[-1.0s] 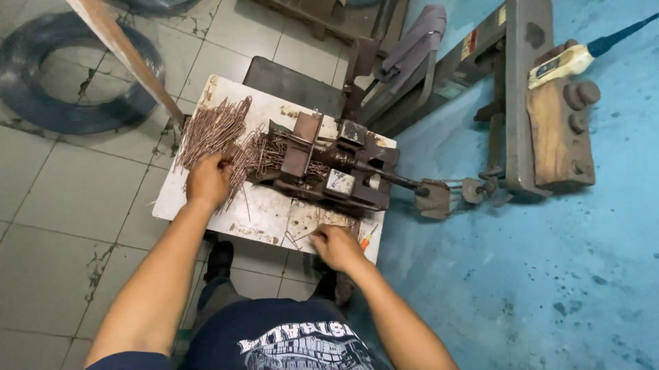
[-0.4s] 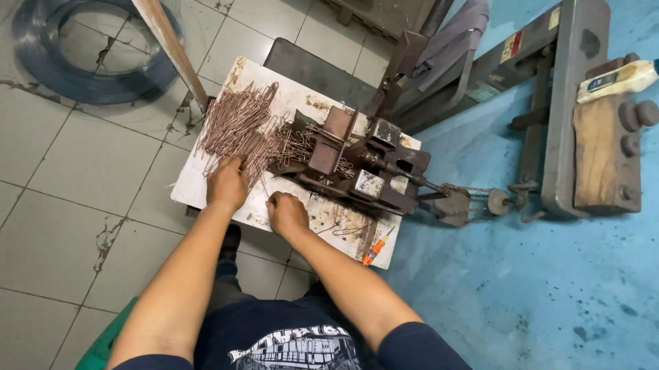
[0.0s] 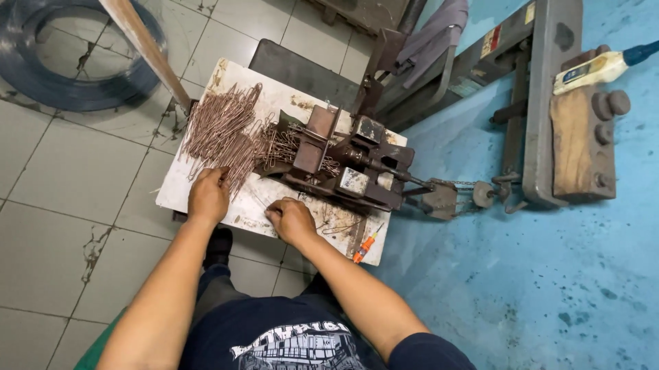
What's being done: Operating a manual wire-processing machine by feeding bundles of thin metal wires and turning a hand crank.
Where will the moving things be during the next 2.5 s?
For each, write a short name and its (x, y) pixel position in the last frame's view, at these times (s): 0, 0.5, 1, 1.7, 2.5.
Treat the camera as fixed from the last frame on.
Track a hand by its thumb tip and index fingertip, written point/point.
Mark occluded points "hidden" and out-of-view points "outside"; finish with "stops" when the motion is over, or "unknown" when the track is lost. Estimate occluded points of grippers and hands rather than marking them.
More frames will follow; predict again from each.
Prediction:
small bunch of thin copper wires: (255, 197) (253, 201) (260, 200) (262, 202) (331, 167)
left hand: (227, 184)/(227, 171) (227, 192)/(227, 178) (249, 185)/(245, 181) (215, 143)/(208, 132) (308, 153)/(307, 145)
right hand: (267, 214)/(268, 213) (273, 219)/(274, 216) (274, 218)/(275, 216) (285, 217)/(286, 213) (363, 200)/(362, 198)

